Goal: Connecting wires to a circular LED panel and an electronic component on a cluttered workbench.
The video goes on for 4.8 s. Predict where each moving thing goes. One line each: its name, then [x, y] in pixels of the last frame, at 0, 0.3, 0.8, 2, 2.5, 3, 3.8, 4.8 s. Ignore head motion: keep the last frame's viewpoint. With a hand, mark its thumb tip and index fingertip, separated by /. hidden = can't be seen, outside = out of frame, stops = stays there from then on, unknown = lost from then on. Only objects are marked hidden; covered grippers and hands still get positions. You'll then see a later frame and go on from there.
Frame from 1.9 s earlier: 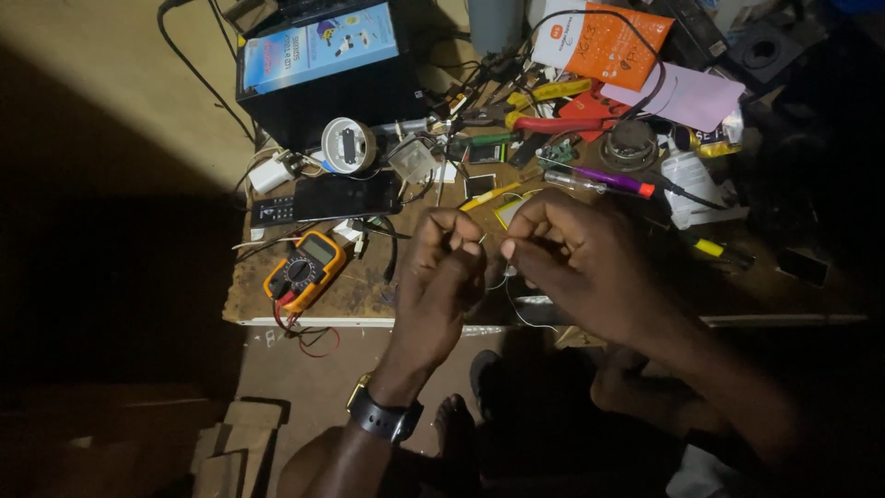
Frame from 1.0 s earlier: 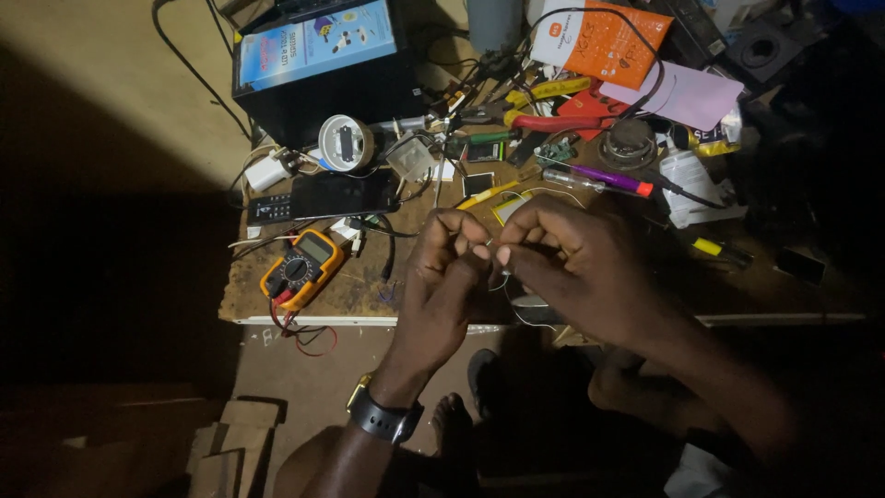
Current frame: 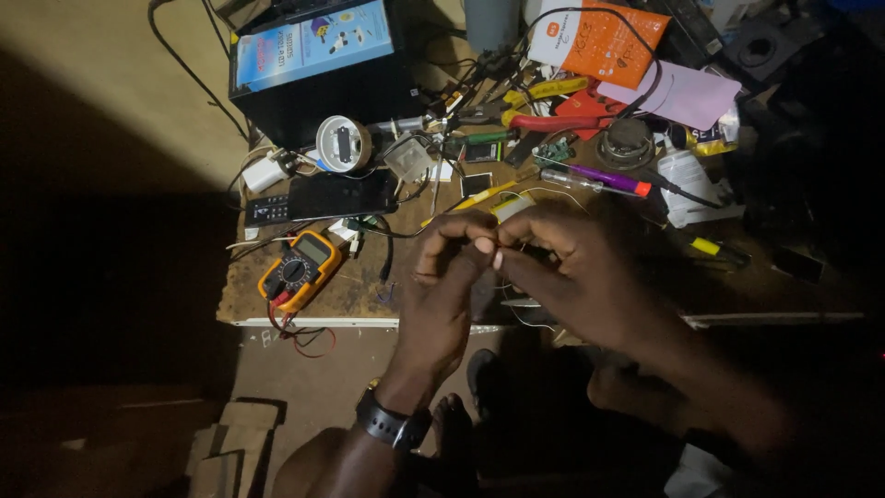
circular LED panel with white leads: [524, 303] [526, 314] [545, 297] [536, 298] [519, 289] [517, 284] hidden hidden
left hand: [486, 235]/[488, 234] [486, 235]/[490, 232] [489, 238]/[489, 233] [494, 251]/[489, 236] [501, 253]/[497, 239] [501, 252]/[498, 244] [503, 254]/[498, 238] [495, 257]/[495, 260]
right hand: [499, 252]/[493, 248] [499, 249]/[475, 228] [502, 246]/[498, 246] [509, 252]/[501, 257] [510, 264]/[507, 266] [510, 261]/[508, 264] [511, 263]/[508, 264] [507, 269]/[509, 260]

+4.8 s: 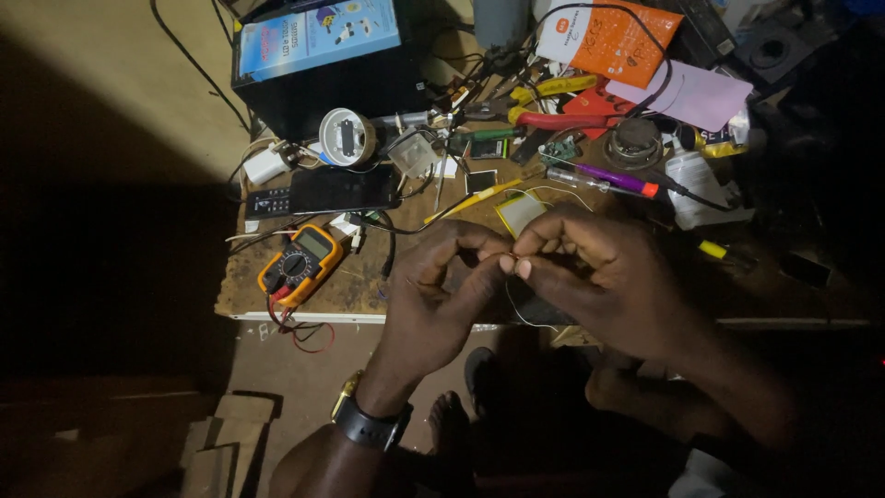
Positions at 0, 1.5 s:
left hand: [504, 258]/[504, 260] [484, 246]/[495, 263]

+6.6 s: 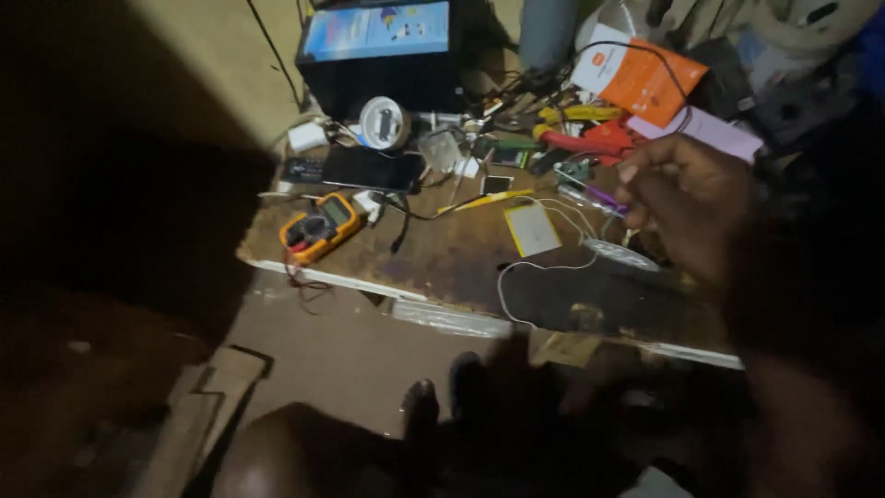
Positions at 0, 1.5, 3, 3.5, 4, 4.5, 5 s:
circular LED panel with white leads: [621, 255] hidden [437, 256] [458, 265] [482, 255] stops
left hand: [611, 450]/outside [444, 197]/[449, 198] [410, 185]/[413, 176] [449, 197]/[448, 188] [457, 198]/[453, 195] [453, 202]/[451, 200] [448, 197]/[459, 205]
right hand: [629, 172]/[626, 176] [462, 212]/[463, 198] [426, 196]/[415, 180] [462, 191]/[457, 190] [466, 194]/[470, 184] [461, 200]/[459, 192] [465, 206]/[464, 194]

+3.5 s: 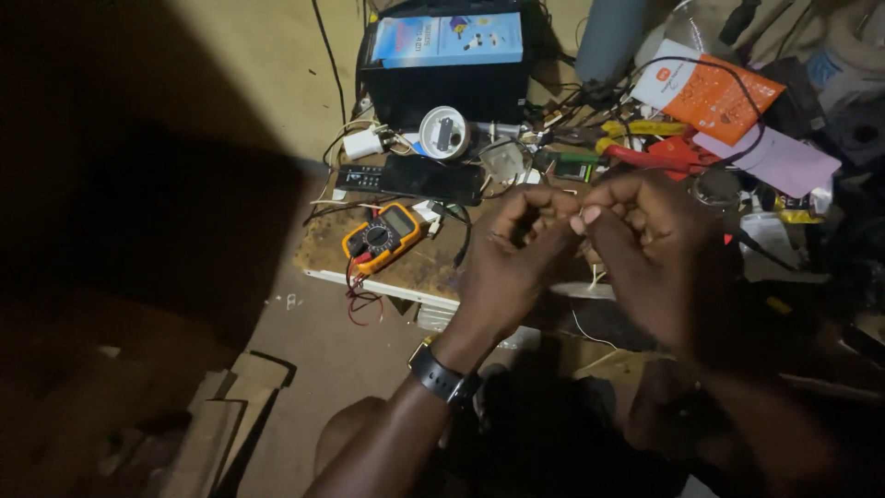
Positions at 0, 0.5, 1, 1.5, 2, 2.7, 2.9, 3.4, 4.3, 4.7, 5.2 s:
circular LED panel with white leads: [584, 290] [605, 280] [606, 285] [615, 282] [611, 275] [608, 275] [606, 283] [590, 294] [587, 303] [588, 290] [590, 272]
left hand: [576, 218]/[573, 209] [582, 220]/[575, 216] [578, 224]/[573, 221] [578, 219]/[584, 227] [578, 222]/[584, 231] [573, 222]/[576, 227] [570, 223]/[573, 231] [545, 220]/[547, 219] [552, 217]/[559, 218] [540, 227]/[537, 243] [530, 220]/[553, 211]
right hand: [593, 213]/[586, 212] [586, 215]/[589, 205] [582, 222]/[576, 212] [591, 228]/[588, 216] [592, 230]/[587, 219] [585, 232]/[584, 222] [580, 234]/[579, 221] [555, 231]/[566, 213] [565, 229]/[559, 238] [573, 247]/[562, 237] [577, 230]/[569, 233]

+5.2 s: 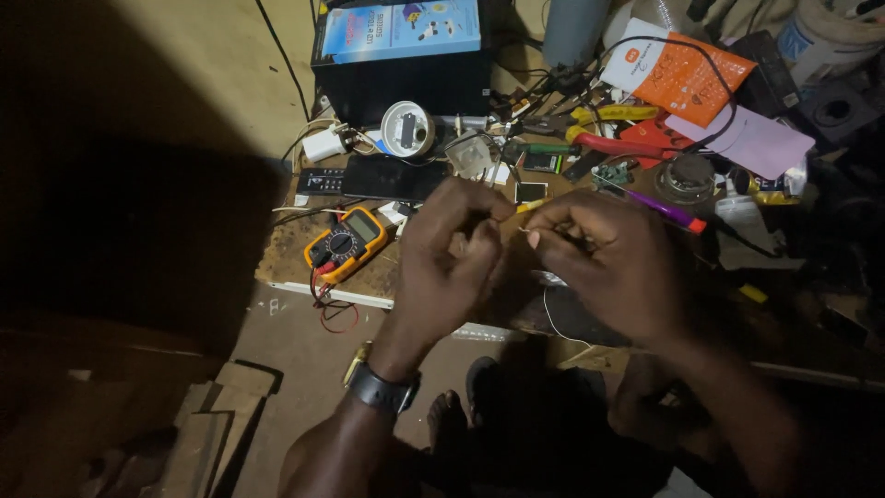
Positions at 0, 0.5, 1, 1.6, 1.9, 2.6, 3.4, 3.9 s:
circular LED panel with white leads: [552, 278] [558, 285] [563, 295] [562, 301] [562, 307] [562, 311] [553, 298] [565, 313]
left hand: [483, 227]/[507, 216] [518, 238]/[516, 228] [518, 241]/[519, 231] [507, 234]/[533, 225] [512, 236]/[534, 229] [519, 243]/[539, 236] [510, 247]/[520, 236] [519, 246]/[534, 238]
right hand: [536, 234]/[528, 237] [534, 239]/[532, 249] [535, 240]/[534, 256] [536, 246]/[536, 262] [539, 246]/[538, 262] [541, 244]/[543, 265] [541, 252]/[528, 256] [557, 242]/[559, 261]

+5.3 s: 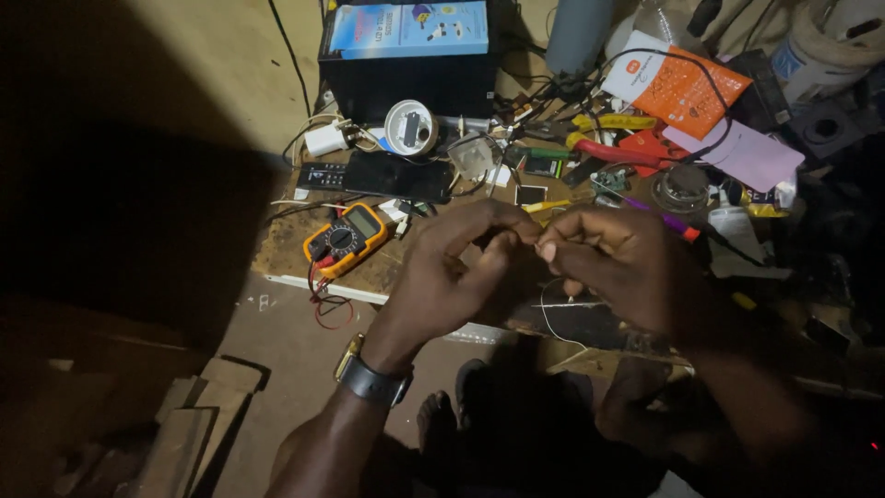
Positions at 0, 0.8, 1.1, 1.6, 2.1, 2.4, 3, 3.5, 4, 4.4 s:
circular LED panel with white leads: [571, 304] [575, 324] [584, 325] [576, 302] [575, 325] [572, 334] [573, 318] [573, 306] [577, 316] [580, 304]
left hand: [510, 229]/[536, 229] [540, 253]/[551, 249] [539, 256]/[552, 246] [512, 229]/[525, 236] [549, 256]/[560, 254] [546, 254]/[551, 255] [536, 255]/[544, 250] [528, 220]/[541, 254] [535, 250]/[549, 247] [532, 242]/[539, 250]
right hand: [550, 251]/[544, 260] [559, 260]/[547, 276] [556, 261]/[550, 275] [544, 255]/[540, 264] [559, 262]/[555, 277] [562, 257]/[558, 270] [549, 261]/[546, 258] [552, 254]/[551, 268] [558, 255]/[553, 272] [555, 252]/[547, 259]

